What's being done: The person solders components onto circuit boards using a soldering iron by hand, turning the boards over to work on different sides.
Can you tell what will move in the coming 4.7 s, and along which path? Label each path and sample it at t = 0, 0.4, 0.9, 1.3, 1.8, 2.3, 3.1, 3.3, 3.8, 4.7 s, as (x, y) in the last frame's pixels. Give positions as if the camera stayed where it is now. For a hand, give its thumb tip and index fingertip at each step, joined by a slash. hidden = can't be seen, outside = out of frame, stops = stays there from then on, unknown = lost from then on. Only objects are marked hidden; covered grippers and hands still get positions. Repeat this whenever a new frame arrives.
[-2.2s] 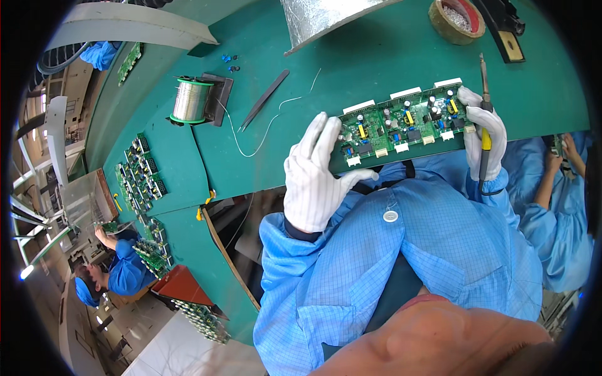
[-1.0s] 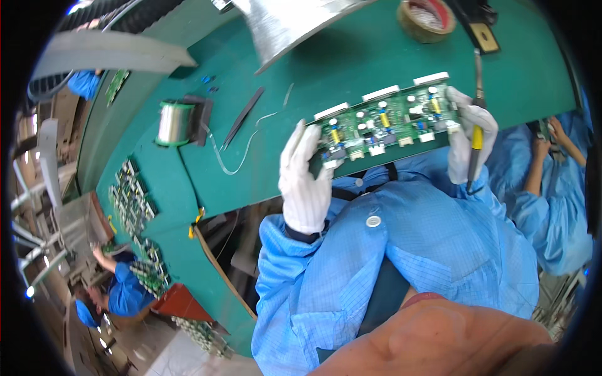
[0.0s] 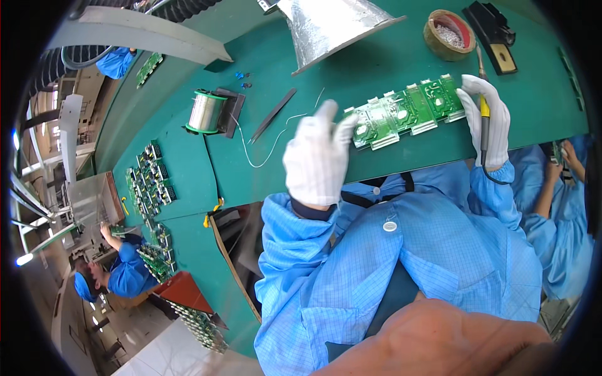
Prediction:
green circuit board panel: (406, 111) (406, 112) (397, 102) (393, 100) (400, 98) (398, 93) (395, 94) (401, 92) stops
yellow-handled soldering iron: (484, 105) (489, 89) (441, 105) (465, 117) (445, 137) (423, 135) (464, 122) (492, 88) (424, 140) (493, 122)
strand of solder wire: (277, 139) (265, 160) (278, 148) (278, 144) (278, 147) (281, 144) (281, 143) (282, 141) (282, 143) (281, 147)
left hand: (351, 121)/(327, 103) (314, 116)/(312, 118) (335, 112)/(336, 120) (330, 112)/(331, 120) (330, 128)/(335, 126) (338, 121)/(340, 115) (338, 123)/(336, 129) (336, 120)/(334, 98) (339, 118)/(338, 128) (336, 121)/(337, 128)
right hand: (465, 90)/(472, 75) (468, 72)/(467, 45) (426, 93)/(404, 74) (464, 103)/(437, 75) (426, 127)/(406, 108) (393, 120)/(383, 113) (435, 101)/(425, 86) (484, 67)/(474, 51) (397, 126)/(387, 116) (481, 95)/(468, 81)

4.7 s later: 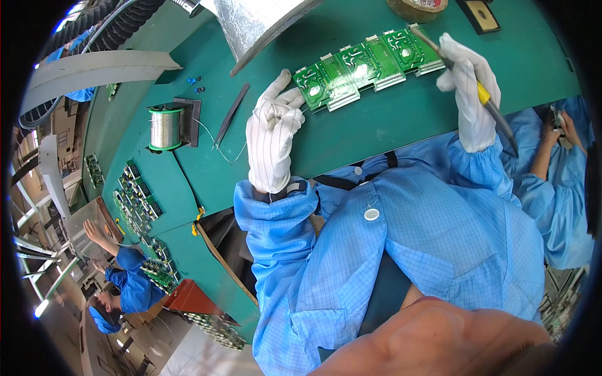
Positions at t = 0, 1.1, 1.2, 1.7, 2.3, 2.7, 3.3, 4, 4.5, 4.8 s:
green circuit board panel: (367, 65) (353, 82) (353, 85) (354, 86) (354, 86) (354, 86) (354, 86) (354, 86) (342, 91) (343, 87)
yellow-handled soldering iron: (478, 89) (439, 93) (432, 96) (431, 114) (425, 123) (425, 127) (442, 107) (471, 84) (456, 86) (397, 120)
strand of solder wire: (243, 149) (263, 99) (263, 103) (261, 114) (260, 118) (261, 115) (260, 118) (259, 117) (230, 142) (246, 139)
left hand: (297, 110)/(301, 116) (347, 78)/(336, 73) (342, 81)/(334, 78) (344, 89)/(339, 85) (345, 89)/(340, 86) (346, 88)/(341, 88) (346, 86)/(340, 85) (345, 86)/(339, 87) (289, 105)/(286, 106) (305, 109)/(298, 113)
right hand: (460, 60)/(443, 45) (424, 71)/(400, 53) (409, 82)/(395, 64) (402, 100)/(396, 86) (399, 108)/(392, 93) (399, 110)/(392, 96) (417, 89)/(400, 78) (447, 59)/(429, 46) (428, 62)/(411, 49) (366, 109)/(354, 99)

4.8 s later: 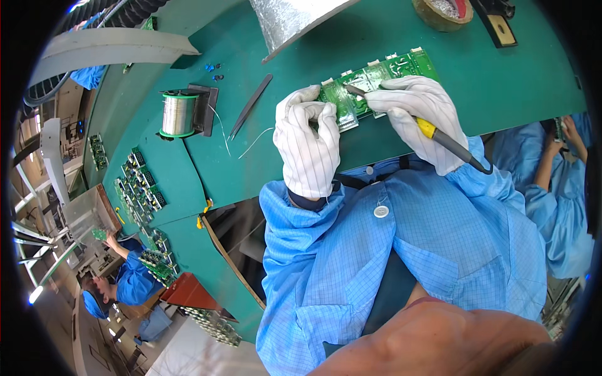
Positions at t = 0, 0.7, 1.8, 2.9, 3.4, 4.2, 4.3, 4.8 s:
green circuit board panel: (367, 87) (370, 89) (374, 90) (351, 103) (311, 113) stops
yellow-handled soldering iron: (420, 124) (434, 133) (476, 107) (494, 73) (455, 101) (490, 79) (492, 105) (459, 120)
strand of solder wire: (265, 132) (268, 129) (265, 132) (258, 142) (283, 96) (282, 101) (282, 104) (281, 106)
left hand: (328, 106)/(321, 109) (341, 119)/(335, 115) (335, 114)/(329, 116) (335, 110)/(327, 101) (372, 73)/(361, 70) (371, 78)/(364, 76) (372, 82)/(366, 77) (374, 85)/(371, 78)
right hand: (391, 111)/(380, 99) (407, 120)/(393, 116) (457, 83)/(443, 68) (487, 53)/(476, 27) (424, 81)/(415, 73) (472, 55)/(464, 38) (467, 72)/(455, 61) (436, 96)/(422, 90)

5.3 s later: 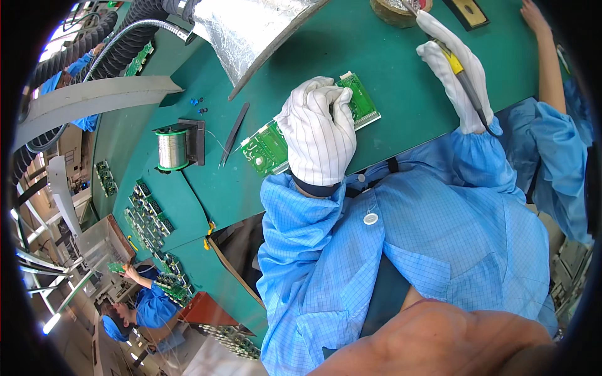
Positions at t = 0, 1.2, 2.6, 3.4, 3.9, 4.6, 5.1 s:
green circuit board panel: (278, 140) (278, 140) (278, 140) (278, 140) (278, 140) (308, 124) (317, 120)
yellow-handled soldering iron: (452, 62) (457, 59) (410, 140) (447, 96) (438, 100) (441, 109) (395, 109)
strand of solder wire: (260, 132) (246, 160) (240, 159) (239, 160) (231, 185) (217, 177) (260, 188)
left hand: (342, 95)/(338, 90) (309, 124)/(303, 125) (325, 130)/(317, 125) (316, 129)/(310, 126) (295, 144)/(287, 142) (258, 133)/(250, 133) (311, 173)/(310, 175)
right hand: (438, 45)/(427, 22) (443, 37)/(435, 18) (379, 129)/(366, 124) (427, 82)/(404, 66) (419, 88)/(401, 73) (422, 101)/(401, 85) (370, 115)/(364, 96)

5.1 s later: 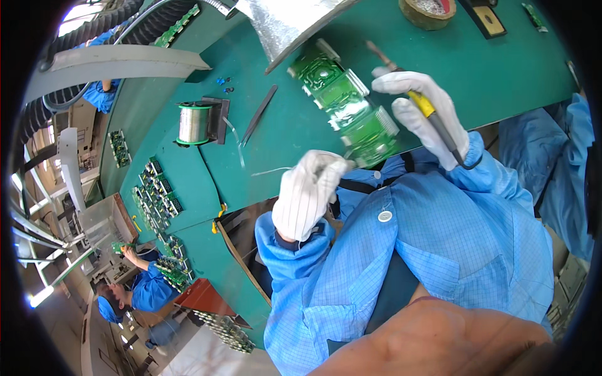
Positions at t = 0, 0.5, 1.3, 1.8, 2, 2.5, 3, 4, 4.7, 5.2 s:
green circuit board panel: (345, 103) (351, 104) (358, 117) (362, 115) (358, 117) (357, 118) (353, 115) (345, 95) stops
yellow-handled soldering iron: (419, 101) (439, 125) (454, 100) (467, 105) (464, 107) (463, 108) (459, 102) (440, 89) (430, 111) (425, 112)
strand of solder wire: (279, 169) (243, 147) (243, 176) (247, 174) (246, 175) (248, 173) (245, 174) (252, 166) (267, 119) (266, 119)
left hand: (333, 159)/(331, 161) (282, 90)/(280, 92) (290, 147)/(292, 142) (282, 145)/(288, 141) (280, 146)/(285, 143) (284, 148)/(285, 145) (292, 156)/(288, 151) (298, 138)/(290, 136) (345, 98)/(337, 93) (348, 99)/(341, 93)
right hand: (395, 104)/(390, 86) (417, 122)/(415, 108) (433, 94)/(432, 77) (441, 96)/(444, 80) (439, 98)/(440, 81) (438, 105)/(442, 83) (441, 92)/(440, 78) (424, 87)/(414, 69) (396, 98)/(390, 91) (390, 102)/(389, 96)

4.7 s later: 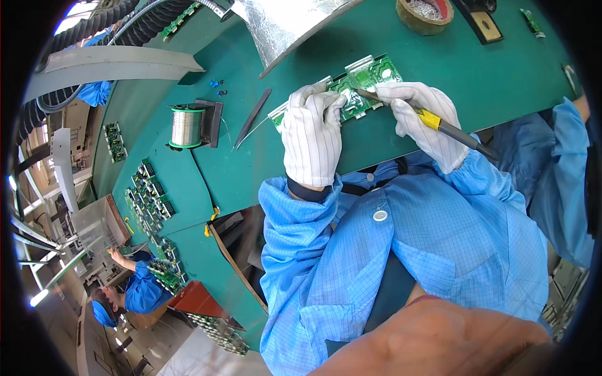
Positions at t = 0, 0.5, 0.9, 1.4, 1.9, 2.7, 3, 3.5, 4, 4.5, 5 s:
green circuit board panel: (340, 95) (340, 95) (340, 95) (340, 95) (332, 106) (332, 101) (331, 102) (345, 118) stops
yellow-handled soldering iron: (425, 117) (420, 118) (431, 107) (465, 63) (448, 97) (429, 105) (430, 106) (458, 105) (457, 98) (459, 107) (464, 106)
strand of solder wire: (262, 123) (261, 123) (260, 131) (225, 175) (210, 180) (242, 159) stops
left hand: (340, 102)/(332, 97) (343, 104)/(336, 98) (331, 109)/(322, 104) (266, 145)/(261, 144) (248, 149)/(242, 150) (277, 142)/(271, 125) (278, 145)/(268, 125) (323, 150)/(297, 123) (315, 142)/(296, 122) (307, 147)/(291, 131) (331, 159)/(304, 128)
right hand: (391, 103)/(385, 96) (386, 107)/(385, 102) (403, 91)/(387, 79) (447, 40)/(435, 22) (431, 89)/(419, 76) (403, 101)/(403, 90) (405, 102)/(403, 91) (433, 99)/(432, 89) (431, 96)/(430, 85) (424, 105)/(432, 92) (431, 95)/(437, 82)

